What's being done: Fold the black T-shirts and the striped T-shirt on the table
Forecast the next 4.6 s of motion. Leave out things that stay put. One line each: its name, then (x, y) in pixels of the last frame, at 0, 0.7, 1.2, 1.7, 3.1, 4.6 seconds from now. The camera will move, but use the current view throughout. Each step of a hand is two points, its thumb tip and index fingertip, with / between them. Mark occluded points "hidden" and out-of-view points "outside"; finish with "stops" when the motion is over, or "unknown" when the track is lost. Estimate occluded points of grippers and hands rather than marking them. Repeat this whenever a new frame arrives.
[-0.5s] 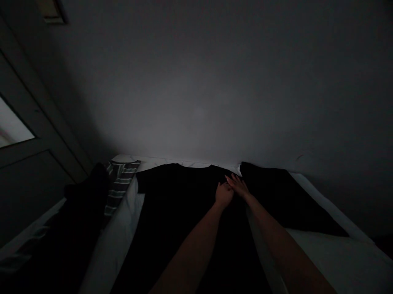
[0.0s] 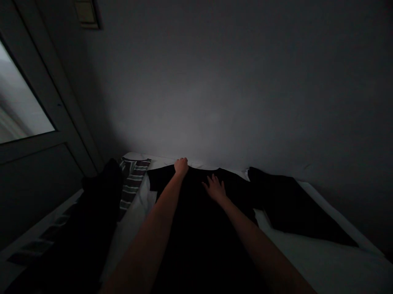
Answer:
black T-shirt: (203, 222) (202, 223) (197, 234) (192, 233) (223, 251) (227, 246)
left hand: (187, 164)/(188, 162) (182, 165)/(180, 160) (155, 225)/(150, 216) (157, 212)/(154, 211) outside (233, 182)/(230, 179)
right hand: (204, 183)/(208, 177) (199, 188)/(205, 180) (176, 178)/(174, 174) (155, 174)/(155, 173) (210, 176)/(207, 173) (265, 276)/(262, 253)

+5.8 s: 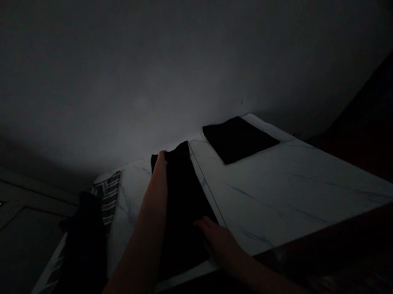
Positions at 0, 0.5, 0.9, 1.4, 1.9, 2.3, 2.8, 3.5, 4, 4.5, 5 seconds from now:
black T-shirt: (182, 204) (179, 209) (180, 207) (177, 205) (177, 205) (178, 211) (171, 241) (185, 202) (185, 202) (182, 203) (224, 170)
right hand: (211, 238)/(193, 223) (220, 252)/(200, 242) (216, 247)/(199, 239) (205, 215)/(195, 206) (224, 272)/(199, 234) (232, 256)/(206, 253) (218, 238)/(210, 223) (186, 169)/(185, 159) (188, 174)/(188, 164) (189, 175)/(193, 174) (242, 136)/(239, 132)

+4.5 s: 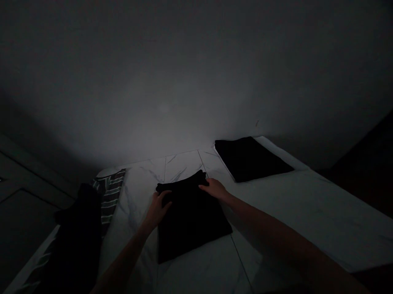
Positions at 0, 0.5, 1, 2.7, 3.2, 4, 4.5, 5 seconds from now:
black T-shirt: (189, 214) (240, 189) (247, 161) (250, 159) stops
blue-black fitted T-shirt: (77, 241) (77, 241) (77, 241) (47, 268) (34, 278) (150, 262) (161, 255) (167, 152)
left hand: (168, 201)/(168, 191) (221, 183)/(213, 159) (233, 162)/(225, 152) (99, 202)/(98, 197) (90, 197)/(91, 194) (171, 212)/(181, 206) (150, 194)/(152, 191) (95, 104)/(94, 100)
right hand: (199, 186)/(203, 186) (261, 156)/(257, 152) (255, 148)/(258, 147) unknown

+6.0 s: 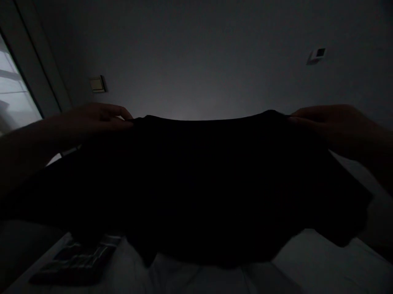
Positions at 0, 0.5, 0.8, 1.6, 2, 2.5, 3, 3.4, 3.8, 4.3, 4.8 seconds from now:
blue-black fitted T-shirt: (203, 188) (199, 242) (200, 237) (198, 232) (199, 235) (197, 227) (198, 229) (201, 234) (201, 234) (199, 228) (199, 227)
left hand: (133, 126)/(135, 132) (170, 186)/(170, 185) (173, 190)/(174, 188) (166, 191)/(160, 191) (166, 191)/(167, 186) (157, 252)/(164, 238) (141, 273)/(147, 268) (166, 265)/(172, 249) (214, 278)/(221, 255) (162, 188)/(160, 189) (153, 191)/(153, 191)

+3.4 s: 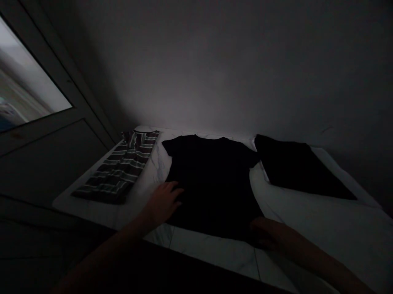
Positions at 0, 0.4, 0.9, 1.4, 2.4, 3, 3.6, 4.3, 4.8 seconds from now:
blue-black fitted T-shirt: (212, 184) (212, 184) (208, 178) (207, 177) (200, 178) (200, 178) (201, 181) (202, 183) (212, 184)
left hand: (177, 202)/(183, 191) (220, 217)/(229, 202) (172, 139)/(171, 140) (163, 142)/(163, 142) (181, 146)/(183, 143) (258, 168)/(250, 156) (259, 170)/(257, 159) (256, 171)/(256, 160) (206, 175)/(209, 173)
right hand: (262, 240)/(249, 233) (212, 171)/(208, 170) (179, 151)/(180, 143) (177, 144)/(178, 142) (205, 176)/(209, 162) (252, 189)/(245, 188) (262, 148)/(257, 146) (226, 148)/(227, 142) (190, 136)/(189, 138)

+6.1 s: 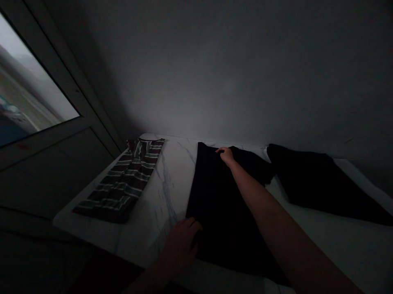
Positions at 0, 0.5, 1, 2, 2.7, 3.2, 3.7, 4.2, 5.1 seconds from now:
blue-black fitted T-shirt: (230, 204) (228, 205) (226, 202) (230, 201) (231, 199) (231, 203) (213, 202) (212, 201) (215, 207)
left hand: (191, 242)/(202, 235) (205, 160)/(205, 156) (211, 153)/(208, 146) (234, 195)/(231, 193) (276, 166)/(273, 161) unknown
right hand: (221, 155)/(214, 152) (215, 151)/(215, 149) (215, 157)/(213, 156) (256, 224)/(256, 206) (266, 213)/(268, 206) (267, 206)/(266, 205) (240, 231)/(229, 214) (235, 223)/(230, 216) (225, 152)/(229, 146)

